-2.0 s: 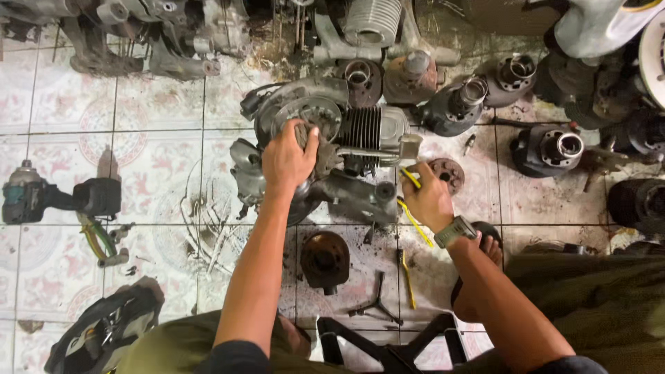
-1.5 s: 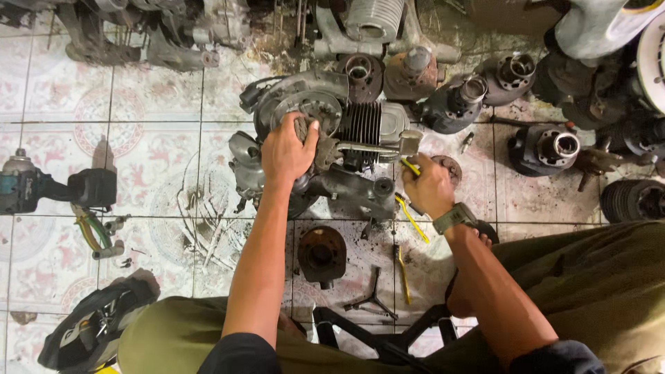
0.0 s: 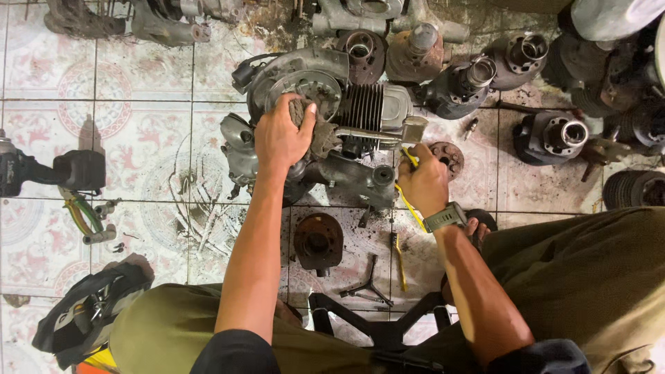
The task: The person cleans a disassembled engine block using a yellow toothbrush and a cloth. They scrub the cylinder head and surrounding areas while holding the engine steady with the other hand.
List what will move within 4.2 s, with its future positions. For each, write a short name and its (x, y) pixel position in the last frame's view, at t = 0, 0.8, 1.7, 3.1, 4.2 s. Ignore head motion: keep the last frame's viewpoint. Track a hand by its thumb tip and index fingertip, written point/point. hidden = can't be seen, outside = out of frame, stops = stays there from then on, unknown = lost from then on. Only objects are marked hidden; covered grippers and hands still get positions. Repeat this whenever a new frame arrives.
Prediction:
yellow utility knife: (412, 158) (401, 160) (401, 159) (393, 162) (399, 159)
right hand: (400, 164)/(401, 155) (392, 166)/(394, 160) (393, 162)/(396, 157) (385, 167)/(388, 162) (391, 164)/(395, 160)

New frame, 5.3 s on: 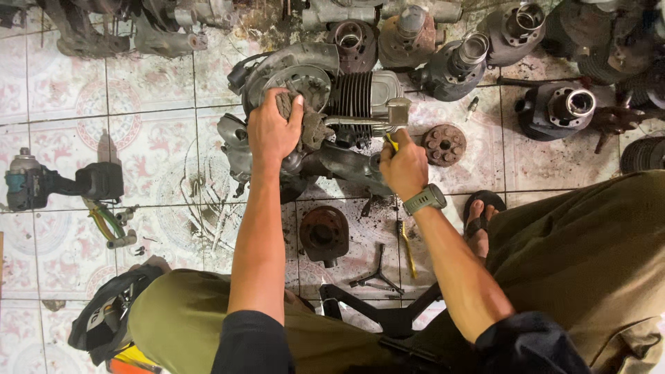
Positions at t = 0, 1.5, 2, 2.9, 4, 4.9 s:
yellow utility knife: (393, 143) (406, 136) (405, 139) (413, 132) (420, 130) (418, 128)
right hand: (384, 148)/(388, 143) (398, 144)/(401, 137) (398, 144)/(399, 138) (408, 137)/(410, 131) (413, 134)/(418, 128) (412, 133)/(419, 129)

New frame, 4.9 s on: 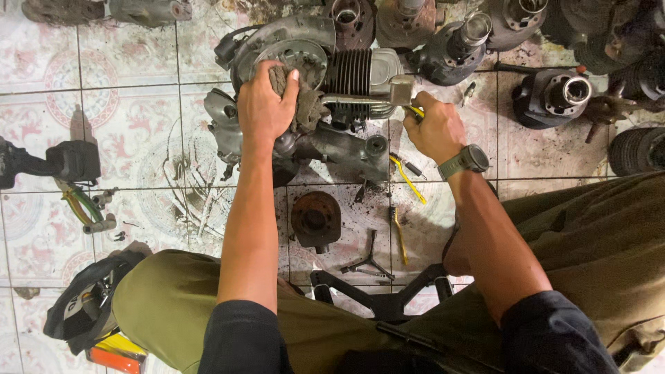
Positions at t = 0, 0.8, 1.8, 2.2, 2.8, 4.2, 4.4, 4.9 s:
yellow utility knife: (417, 111) (408, 116) (413, 114) (409, 118) (410, 118) (402, 123) stops
right hand: (410, 116)/(417, 112) (406, 119)/(407, 110) (409, 116)/(411, 113) (406, 120)/(407, 116) (407, 120)/(409, 118) (392, 127)/(396, 121) (393, 127)/(398, 121) (388, 129)/(392, 123)

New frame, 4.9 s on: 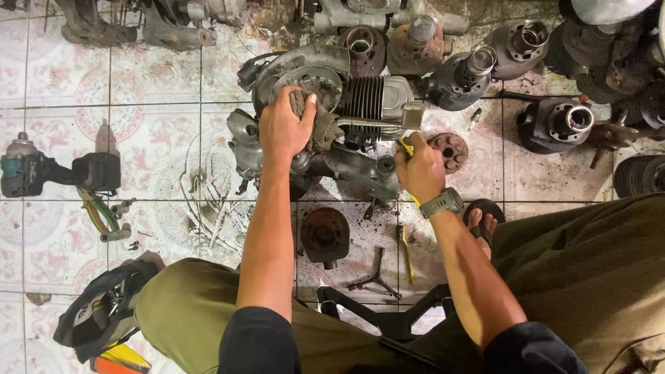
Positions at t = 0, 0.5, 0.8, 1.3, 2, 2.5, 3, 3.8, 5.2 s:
yellow utility knife: (407, 149) (410, 145) (399, 147) (411, 147) (416, 150) (421, 142) (421, 143) (415, 146) (414, 147)
right hand: (398, 152)/(402, 146) (403, 149)/(407, 143) (393, 152)/(397, 148) (401, 152)/(405, 147) (407, 154)/(411, 148) (417, 147)/(420, 141) (416, 147)/(415, 139) (411, 150)/(413, 145) (413, 149)/(415, 147)

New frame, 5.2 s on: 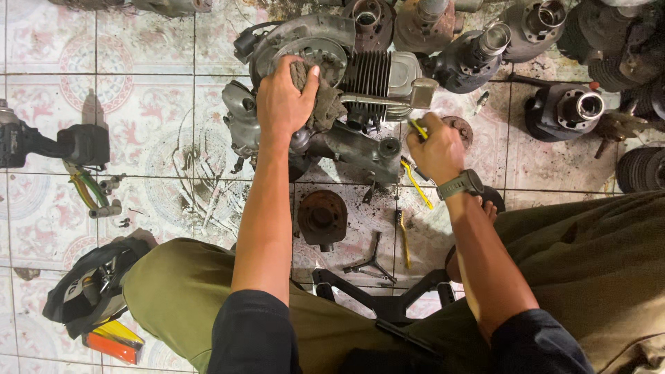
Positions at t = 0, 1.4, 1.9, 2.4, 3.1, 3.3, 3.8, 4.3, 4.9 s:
yellow utility knife: (420, 129) (414, 132) (413, 131) (414, 134) (409, 137) (410, 134) (408, 133) (406, 134) (420, 137)
right hand: (419, 131)/(420, 130) (411, 134)/(414, 130) (411, 134)/(415, 131) (409, 137)/(416, 133) (406, 139)/(411, 136) (406, 138)/(415, 130) (405, 135)/(411, 130) (404, 138)/(408, 133) (416, 138)/(416, 135)

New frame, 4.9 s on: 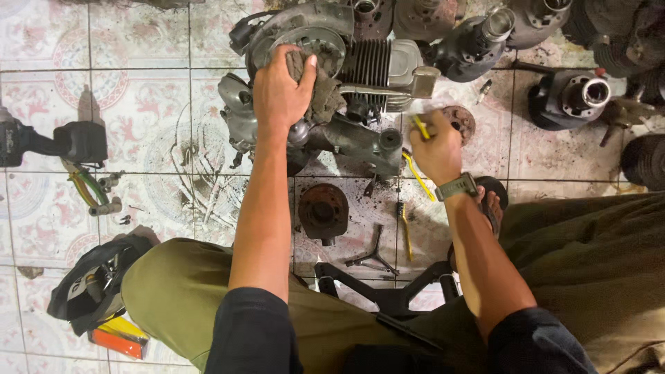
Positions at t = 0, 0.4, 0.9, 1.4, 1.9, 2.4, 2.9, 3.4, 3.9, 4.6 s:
yellow utility knife: (422, 128) (426, 203) (425, 224) stops
bright yellow toothbrush: (420, 180) (420, 180) (416, 174) (432, 175) (409, 132) (424, 122) (453, 126) (428, 133) (425, 132) (423, 136)
right hand: (417, 129)/(417, 126) (421, 206)/(430, 199) (425, 192)/(422, 186) (432, 188)/(439, 185) (416, 126)/(424, 126) (426, 121)/(432, 121) (448, 127)/(450, 125) (430, 131)/(437, 127) stops

